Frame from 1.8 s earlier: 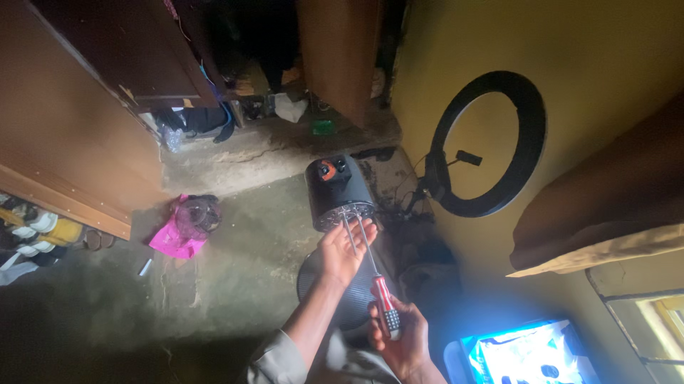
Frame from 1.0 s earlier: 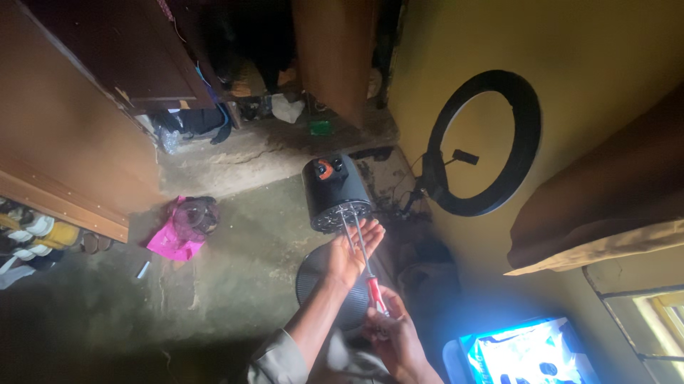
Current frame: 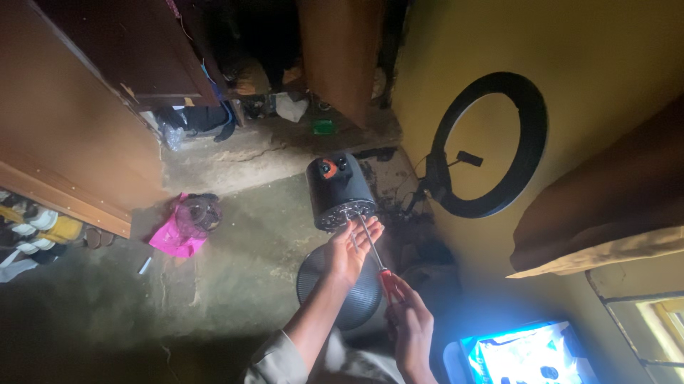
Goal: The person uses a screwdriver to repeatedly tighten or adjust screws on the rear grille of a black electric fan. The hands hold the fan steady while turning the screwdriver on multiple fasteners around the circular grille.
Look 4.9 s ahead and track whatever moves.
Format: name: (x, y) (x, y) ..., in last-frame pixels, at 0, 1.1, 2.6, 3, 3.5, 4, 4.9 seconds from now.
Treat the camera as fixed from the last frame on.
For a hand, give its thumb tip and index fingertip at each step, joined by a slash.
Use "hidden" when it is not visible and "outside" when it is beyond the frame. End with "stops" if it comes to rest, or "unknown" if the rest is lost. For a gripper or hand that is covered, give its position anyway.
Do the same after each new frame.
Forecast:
red-handled screwdriver: (385, 273) (392, 267) (367, 278) (365, 281) (371, 287) (372, 294) (371, 297)
left hand: (347, 221)/(365, 220) (345, 214)/(361, 214) (342, 217)/(358, 214) (343, 220)/(361, 215) (344, 221)/(358, 219) (348, 232)/(355, 227) (353, 244)/(358, 240)
right hand: (394, 301)/(393, 281) (411, 294)/(411, 282) (372, 299)/(356, 296) (373, 302)/(362, 297) (380, 310)/(370, 305) (381, 319)/(372, 309) (381, 318)/(368, 309)

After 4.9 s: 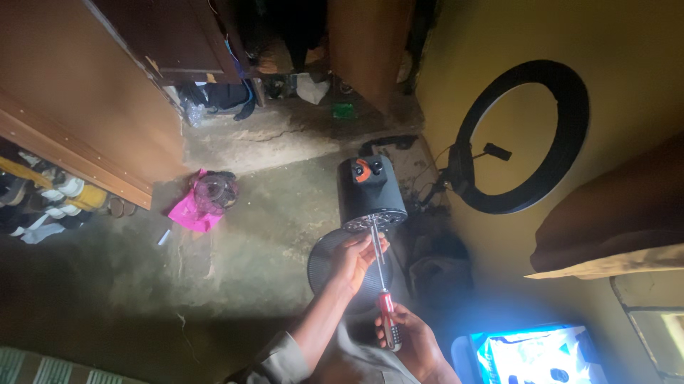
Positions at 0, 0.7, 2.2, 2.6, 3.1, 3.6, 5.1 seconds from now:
red-handled screwdriver: (384, 292) (386, 289) (387, 268) (379, 268) (374, 268) (358, 274) (372, 273)
left hand: (368, 237)/(373, 234) (368, 233)/(374, 228) (353, 217)/(359, 231) (367, 223)/(365, 229) (361, 222)/(364, 231) (356, 216)/(364, 229) (364, 222)/(367, 223)
right hand: (393, 315)/(379, 304) (395, 309)/(383, 304) (397, 285)/(396, 269) (378, 297)/(380, 268) (376, 295)/(371, 282) (366, 305)/(354, 305) (386, 302)/(369, 293)

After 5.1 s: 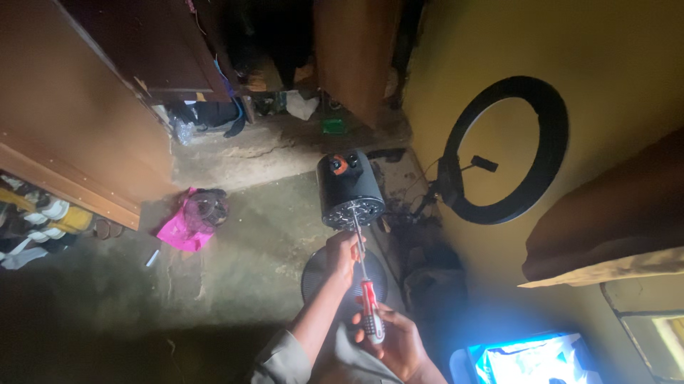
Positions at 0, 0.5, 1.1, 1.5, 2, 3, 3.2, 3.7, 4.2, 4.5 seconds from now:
red-handled screwdriver: (367, 284) (370, 285) (376, 282) (388, 278) (376, 279) (364, 284) (370, 286) (369, 282) (375, 282) (379, 283)
right hand: (381, 312)/(364, 303) (384, 310)/(370, 301) (388, 304)/(371, 297) (410, 305)/(402, 289) (394, 304)/(385, 297) (377, 314)/(366, 301) (379, 312)/(369, 295) (379, 307)/(371, 286) (381, 317)/(382, 292) (379, 319)/(385, 295)

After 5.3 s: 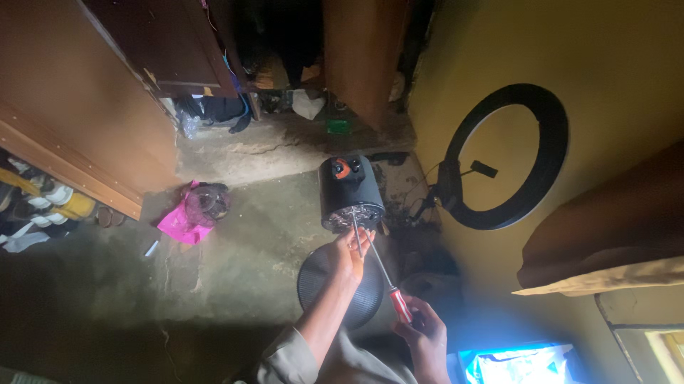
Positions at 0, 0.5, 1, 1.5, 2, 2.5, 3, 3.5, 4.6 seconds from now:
red-handled screwdriver: (393, 289) (392, 293) (385, 298) (374, 298) (373, 298) (372, 302) (372, 301) (372, 302) (372, 293)
left hand: (352, 228)/(355, 229) (344, 244)/(345, 246) (347, 248)/(358, 246) (355, 244)/(361, 244) (355, 244)/(361, 244) (352, 246)/(357, 248) (351, 244)/(357, 246) (352, 246)/(357, 248) (362, 246)/(371, 243)
right hand: (396, 327)/(402, 301) (403, 327)/(400, 304) (401, 326)/(388, 308) (384, 329)/(372, 310) (382, 327)/(371, 310) (380, 332)/(369, 314) (380, 331)/(370, 314) (380, 332)/(370, 313) (391, 315)/(371, 316)

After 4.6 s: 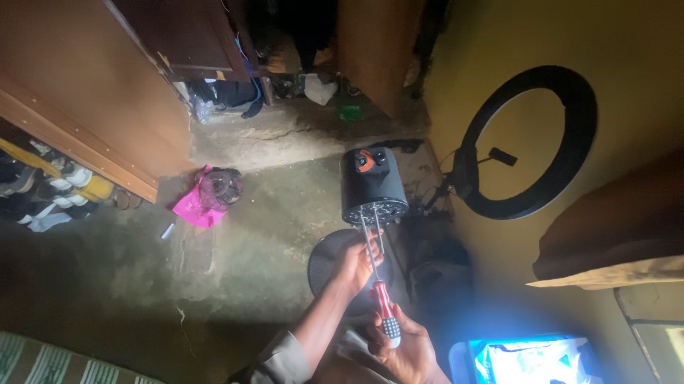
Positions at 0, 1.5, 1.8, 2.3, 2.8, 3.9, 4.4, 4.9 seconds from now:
red-handled screwdriver: (379, 284) (379, 273) (368, 274) (369, 267) (367, 269) (360, 270) stops
left hand: (370, 236)/(379, 233) (356, 233)/(362, 240) (360, 227)/(359, 235) (357, 225)/(361, 229) (359, 224)/(362, 234) (350, 221)/(362, 230) (344, 253)/(353, 229) (349, 247)/(359, 221)
right hand: (398, 307)/(378, 307) (379, 306)/(393, 287) (387, 299)/(369, 285) (372, 289)/(376, 283) (362, 293)/(363, 287) (366, 295)/(355, 289) (371, 294)/(360, 293) (368, 299)/(362, 293)

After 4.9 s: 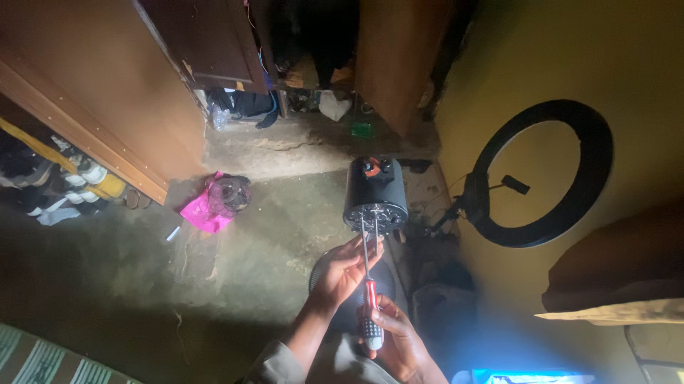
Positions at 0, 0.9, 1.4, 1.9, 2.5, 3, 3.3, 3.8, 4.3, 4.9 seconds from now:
left hand: (358, 258)/(370, 233) (369, 246)/(362, 254) (361, 239)/(369, 253) (371, 246)/(383, 250) (367, 244)/(374, 249) (370, 240)/(365, 251) (368, 241)/(367, 253) (368, 239)/(369, 253) (363, 238)/(367, 253) (366, 235)/(367, 247)
right hand: (375, 311)/(368, 305) (363, 306)/(357, 303) (363, 316)/(361, 297) (390, 307)/(365, 309) (370, 308)/(367, 310) (373, 308)/(355, 297) (352, 315)/(354, 299) (349, 329)/(357, 297) (353, 327)/(364, 298) (357, 326)/(354, 306)

